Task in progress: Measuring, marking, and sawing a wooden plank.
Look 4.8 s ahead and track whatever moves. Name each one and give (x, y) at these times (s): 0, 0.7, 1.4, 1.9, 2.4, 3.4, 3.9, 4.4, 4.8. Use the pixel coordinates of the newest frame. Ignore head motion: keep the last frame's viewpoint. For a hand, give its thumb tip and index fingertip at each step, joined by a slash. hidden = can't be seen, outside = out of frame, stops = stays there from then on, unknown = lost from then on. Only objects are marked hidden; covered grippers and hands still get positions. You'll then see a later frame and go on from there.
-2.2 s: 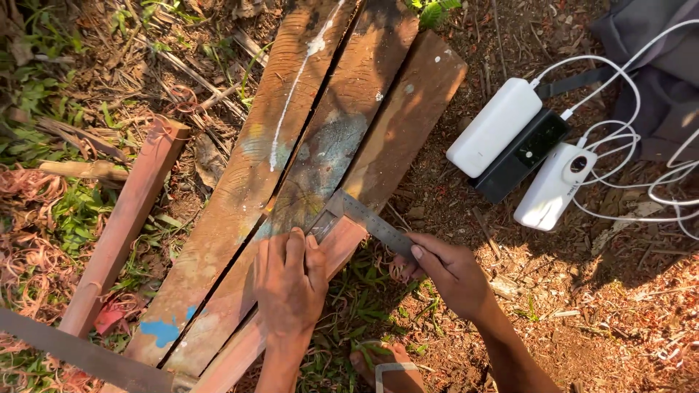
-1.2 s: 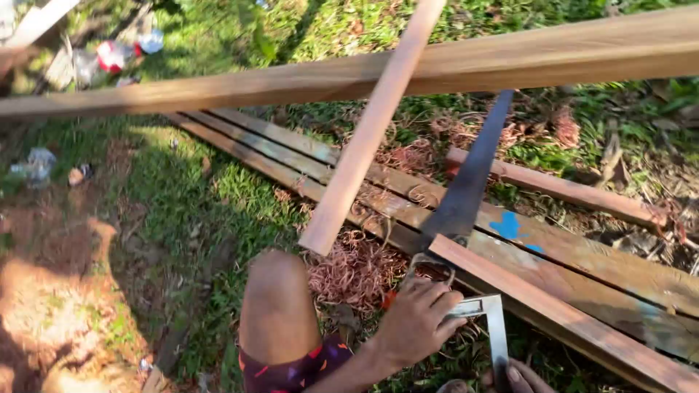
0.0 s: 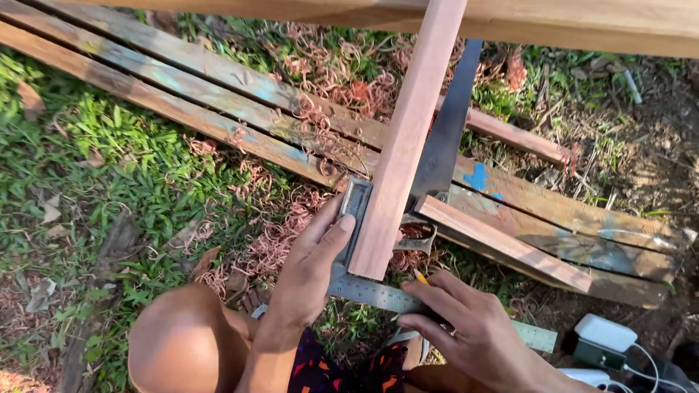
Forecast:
short reddish wooden plank: (502, 245) (502, 245) (502, 245) (502, 245) (502, 245) (433, 194) (454, 194) (435, 196) (435, 203)
metal try square: (377, 295) (388, 290) (398, 292) (514, 272) (619, 300) (595, 269) stops
handsaw: (442, 147) (442, 147) (442, 147) (442, 147) (442, 147) (442, 147) (453, 177) (508, 236) (508, 237)
yellow pencil: (421, 277) (419, 268) hidden hidden hidden (621, 266) stops
long pinkish wooden plank: (415, 109) (425, 117) (437, 119) (424, 39) (572, 136) (449, 7) stops
left hand: (351, 219)/(357, 189) (368, 208)/(386, 192) (374, 217)/(376, 185) (341, 239)/(322, 192) (552, 313)/(567, 260) (455, 224)/(435, 202) (470, 214)/(455, 180) (447, 207)/(444, 182) (452, 210)/(444, 192)
right hand: (403, 322)/(405, 283) (406, 311)/(401, 278) (408, 316)/(397, 285) (521, 319)/(525, 305) (607, 311)/(611, 309) (531, 262)/(524, 265) (416, 250)/(416, 234) (500, 316)/(489, 313) (455, 312)/(482, 305)

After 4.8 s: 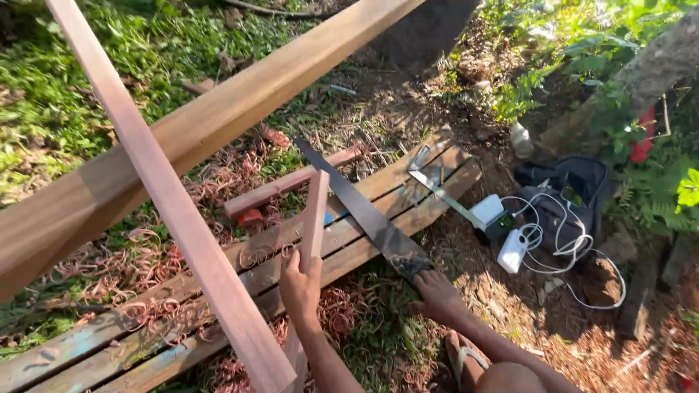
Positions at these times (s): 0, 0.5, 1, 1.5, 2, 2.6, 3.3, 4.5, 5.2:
short reddish wooden plank: (309, 262) (295, 261) (330, 229) stops
handsaw: (377, 227) (425, 226) (459, 209) (414, 233) (442, 264) (440, 260) (394, 231) (430, 262) (420, 261)
left hand: (319, 255)/(305, 250) (316, 249)/(297, 231) (341, 224)/(338, 199) (334, 225)/(335, 207) (338, 220)/(336, 207) (336, 220)/(339, 203) (343, 221)/(341, 206) (352, 212)/(337, 204) (343, 211)/(339, 202)
right hand: (408, 307)/(415, 282) (490, 260)/(477, 258) (525, 252)/(512, 233) (466, 266)/(454, 248) (502, 311)/(491, 288) (500, 305)/(488, 282) (440, 263)/(429, 238) (490, 313)/(478, 286) (481, 311)/(470, 285)

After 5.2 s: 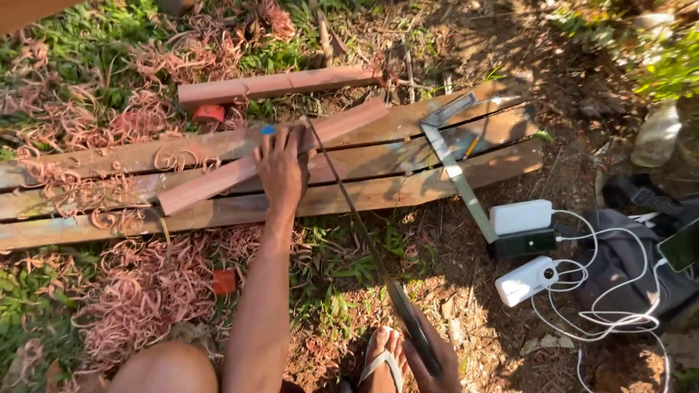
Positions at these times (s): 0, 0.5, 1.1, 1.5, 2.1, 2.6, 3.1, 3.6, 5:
short reddish wooden plank: (275, 156) (276, 158) (276, 152) (266, 155) (269, 149) (267, 149) (267, 147) stops
handsaw: (369, 242) (370, 243) (370, 237) (334, 183) (374, 242) (375, 245) (363, 232) (325, 162) (350, 212)
left hand: (298, 143)/(299, 129) (313, 148)/(303, 132) (304, 144)/(299, 123) (299, 143)/(290, 125) (289, 139)/(285, 119) (299, 140)/(287, 118) (291, 141)/(286, 117) (275, 139)/(282, 117) (297, 133)/(285, 117)
right hand: (402, 337)/(413, 301) (400, 344)/(411, 308) (402, 325)/(407, 293) (357, 243)/(363, 211) (418, 350)/(425, 310) (411, 351)/(421, 310) (397, 328)/(408, 288) (348, 229)/(353, 195) (380, 290)/(385, 258)

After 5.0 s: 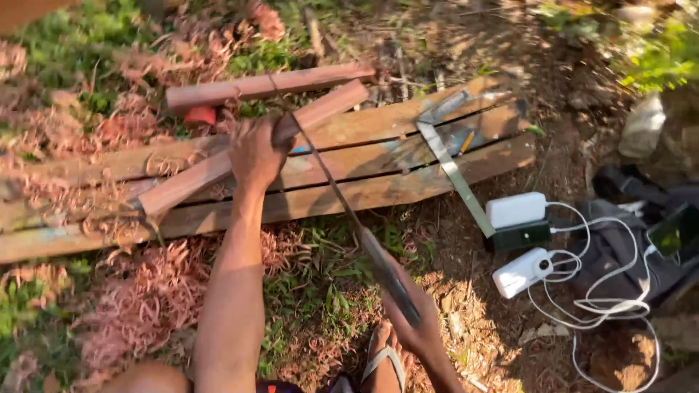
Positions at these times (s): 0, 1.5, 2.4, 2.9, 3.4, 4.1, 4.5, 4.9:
handsaw: (349, 213) (355, 221) (316, 135) (338, 166) (348, 202) (362, 221) (344, 198) (328, 172)
right hand: (384, 291)/(387, 258) (398, 301)/(400, 271) (333, 193)/(336, 157) (371, 231)/(370, 202) (354, 246)/(350, 223) (384, 308)/(391, 277) (375, 267)/(378, 242) (358, 236)/(358, 206)

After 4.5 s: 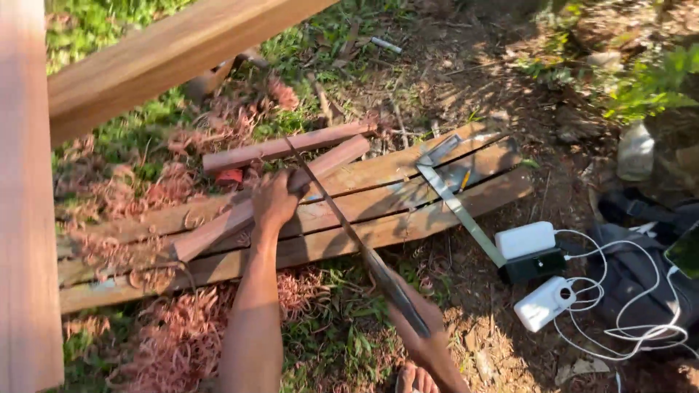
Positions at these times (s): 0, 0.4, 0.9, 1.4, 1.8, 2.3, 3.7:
handsaw: (355, 237) (338, 214) (363, 253) (371, 266) (341, 209) (449, 263) (342, 225)
left hand: (299, 187)/(294, 178) (306, 181)/(298, 170) (303, 186)/(296, 176) (303, 186)/(298, 173) (306, 183)/(295, 169) (307, 197)/(295, 186) (290, 175)/(288, 175)
right hand: (389, 301)/(390, 277) (370, 271)/(367, 243) (404, 330)/(405, 299) (414, 352)/(420, 318) (368, 265)/(365, 238) (504, 371)/(506, 330) (365, 278)/(366, 254)

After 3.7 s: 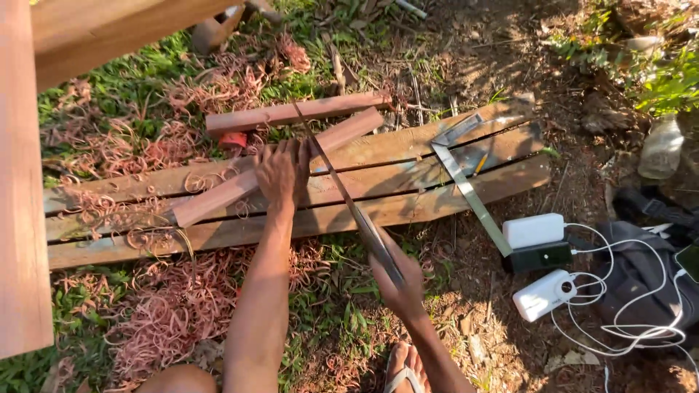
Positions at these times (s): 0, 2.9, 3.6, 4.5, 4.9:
short reddish wooden plank: (280, 166) (213, 39) (214, 33) outside outside
left hand: (297, 144)/(295, 144) (250, 79)/(227, 79) (207, 15)/(220, 40) outside outside

